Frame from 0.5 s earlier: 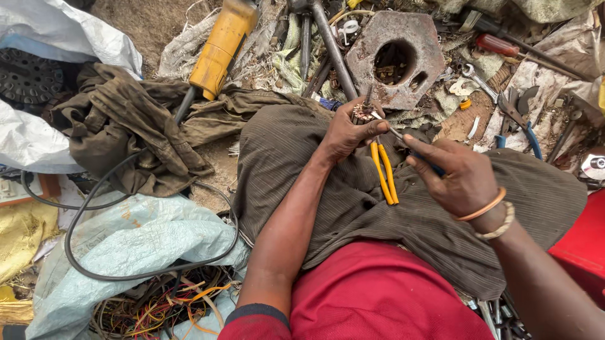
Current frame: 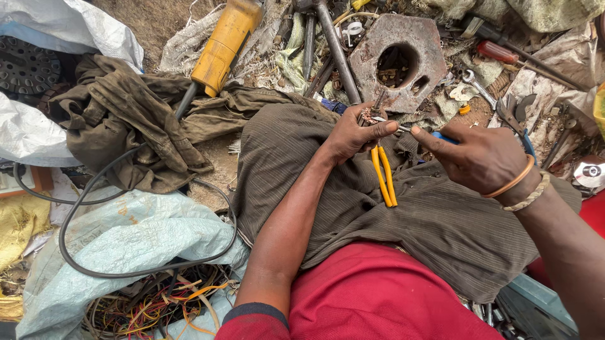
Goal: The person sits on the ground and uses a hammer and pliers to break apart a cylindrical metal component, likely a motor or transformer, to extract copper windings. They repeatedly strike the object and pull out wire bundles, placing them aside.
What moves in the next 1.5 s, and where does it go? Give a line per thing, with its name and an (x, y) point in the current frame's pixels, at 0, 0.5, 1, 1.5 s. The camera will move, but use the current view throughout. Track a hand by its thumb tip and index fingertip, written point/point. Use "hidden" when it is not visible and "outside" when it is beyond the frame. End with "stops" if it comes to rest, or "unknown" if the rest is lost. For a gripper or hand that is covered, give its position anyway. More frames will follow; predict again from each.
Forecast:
blue-handled screwdriver: (425, 133) (423, 129) (409, 141) (402, 138)
left hand: (392, 127)/(379, 105) (393, 126)/(373, 102) (391, 122)/(376, 103) (383, 114)/(377, 113)
right hand: (440, 154)/(414, 130) (436, 154)/(413, 128) (414, 159)/(408, 137) (403, 153)/(399, 131)

